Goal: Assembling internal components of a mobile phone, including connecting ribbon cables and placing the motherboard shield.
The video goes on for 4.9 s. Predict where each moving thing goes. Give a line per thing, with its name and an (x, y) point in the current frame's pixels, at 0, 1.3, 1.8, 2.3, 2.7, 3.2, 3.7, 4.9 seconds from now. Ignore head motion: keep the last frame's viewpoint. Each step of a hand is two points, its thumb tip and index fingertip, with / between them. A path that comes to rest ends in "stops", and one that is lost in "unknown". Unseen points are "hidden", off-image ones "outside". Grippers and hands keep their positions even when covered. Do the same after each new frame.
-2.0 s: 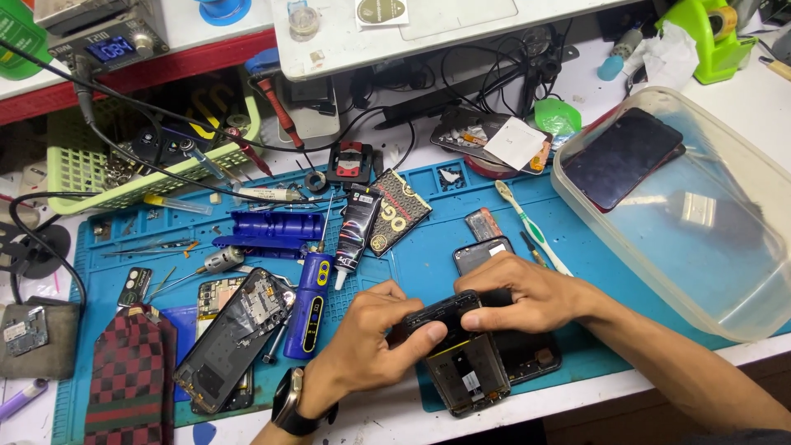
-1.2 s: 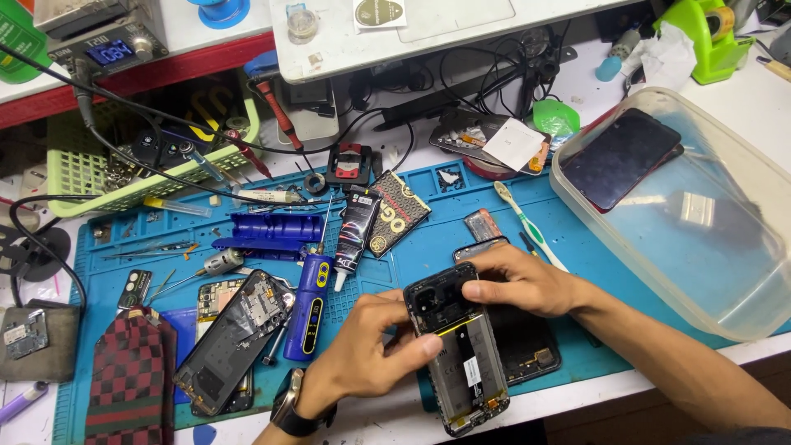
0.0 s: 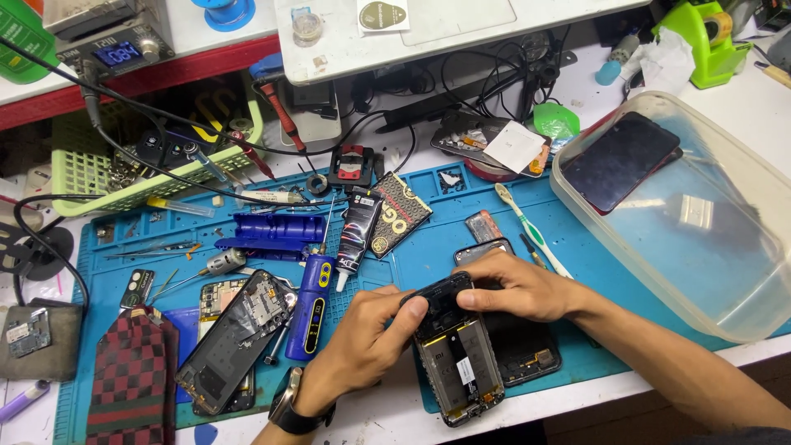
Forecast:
opened phone body with exposed battery: (454, 350) (459, 344) (443, 336) (440, 329) (442, 325) stops
black motherboard shield: (439, 307) (442, 294) (428, 286) (429, 275) (439, 234) (454, 236) (447, 235) (447, 235)
left hand: (421, 303)/(399, 336) (414, 286)/(400, 336) (406, 272)/(391, 324) (393, 260)/(400, 315) (416, 278)/(398, 300) (419, 277)/(409, 295) (415, 274)/(408, 297) (397, 258)/(418, 287)
right hand: (459, 299)/(469, 312) (465, 312)/(433, 267) (457, 295)/(429, 254) (459, 284)/(430, 249) (466, 235)/(461, 236) (464, 231)/(467, 214) (453, 274)/(450, 251) (455, 262)/(453, 248)

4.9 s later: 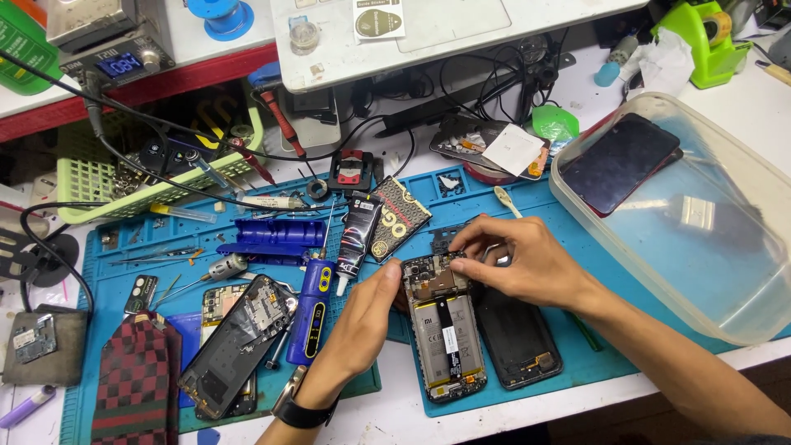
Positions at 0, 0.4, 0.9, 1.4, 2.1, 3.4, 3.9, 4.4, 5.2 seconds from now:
left hand: (396, 262)/(417, 292) (397, 264)/(402, 297) (399, 265)/(401, 298) (399, 265)/(396, 299) (399, 266)/(400, 300) (399, 268)/(397, 300) (396, 268)/(389, 299) (397, 269)/(395, 298) (425, 282)/(427, 265)

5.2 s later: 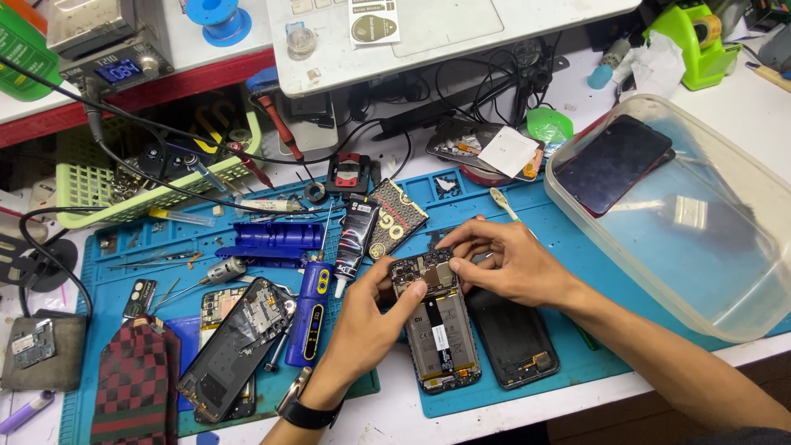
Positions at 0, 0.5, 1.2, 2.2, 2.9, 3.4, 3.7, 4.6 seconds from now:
black motherboard shield: (440, 239) (440, 239) (457, 244) (439, 271) (435, 270) (434, 271) (430, 271) (423, 273)
left hand: (423, 282)/(425, 266) (419, 282)/(411, 290) (411, 279)/(405, 278) (411, 278)/(411, 273) (409, 276)/(412, 270) (384, 263)/(406, 278) (382, 263)/(406, 279) (400, 269)/(413, 278)
right hand: (449, 266)/(437, 249) (479, 216)/(471, 211) (462, 261)/(453, 223) (448, 255)/(444, 246) (445, 257)/(446, 246) (442, 259)/(443, 248) (442, 261)/(439, 247) (428, 269)/(434, 245)

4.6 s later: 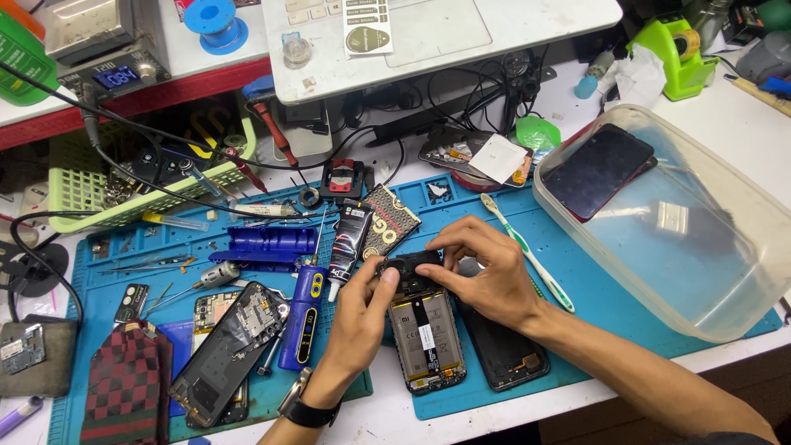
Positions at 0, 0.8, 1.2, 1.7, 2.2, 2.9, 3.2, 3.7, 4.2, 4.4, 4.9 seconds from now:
left hand: (393, 272)/(406, 280) (397, 274)/(410, 276) (398, 275)/(412, 271) (396, 274)/(411, 273) (399, 276)/(410, 275) (398, 277)/(411, 273) (400, 278)/(412, 272) (415, 288)/(413, 271) (404, 276)/(410, 279) stops
right hand: (420, 271)/(426, 248) (431, 259)/(431, 245) (433, 257)/(433, 245) (437, 268)/(422, 261) (437, 268)/(420, 260) (434, 267)/(421, 260) (436, 278)/(424, 263) (434, 279)/(422, 263) (433, 276)/(424, 266) (433, 276)/(424, 263) (435, 287)/(422, 266)

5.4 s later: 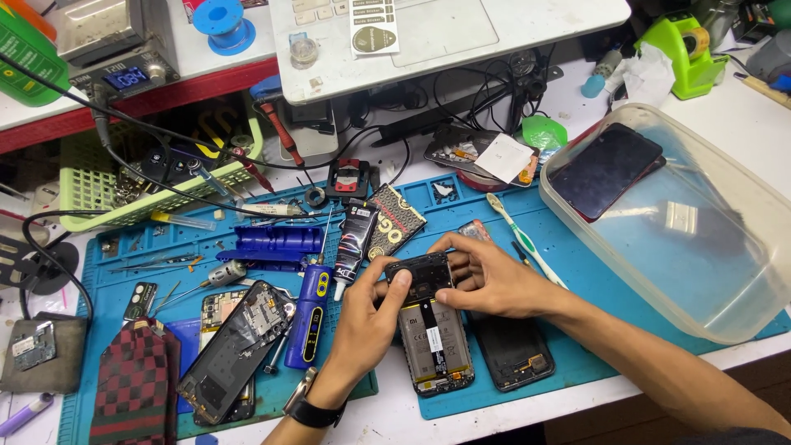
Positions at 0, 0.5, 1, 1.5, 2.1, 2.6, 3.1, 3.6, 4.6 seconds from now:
right hand: (436, 296)/(428, 268) (433, 296)/(428, 270) (432, 287)/(414, 254) (430, 293)/(409, 254) (433, 298)/(411, 256) (433, 293)/(410, 255) (435, 294)/(410, 254) (433, 303)/(412, 256) (431, 299)/(416, 262)

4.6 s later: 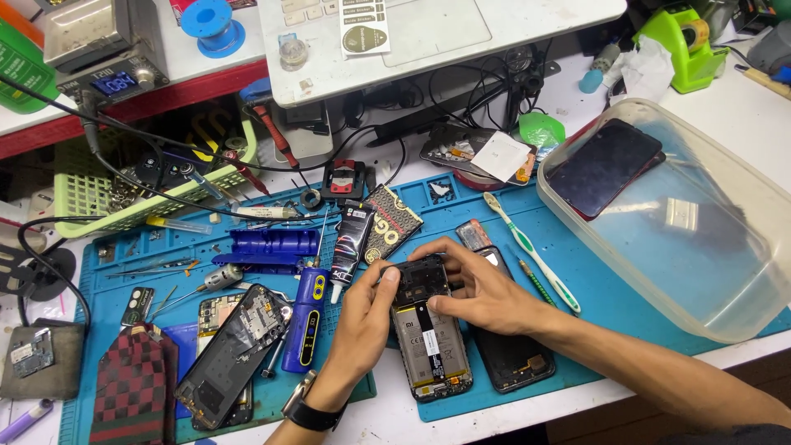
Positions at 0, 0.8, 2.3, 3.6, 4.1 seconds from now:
left hand: (395, 271)/(407, 287) (393, 271)/(405, 285) (398, 276)/(409, 283) (405, 283)/(396, 265) (409, 286)/(399, 271)
right hand: (427, 302)/(412, 264) (424, 308)/(409, 256) (435, 271)/(425, 271) (461, 248)/(440, 240) (480, 209)/(491, 214)

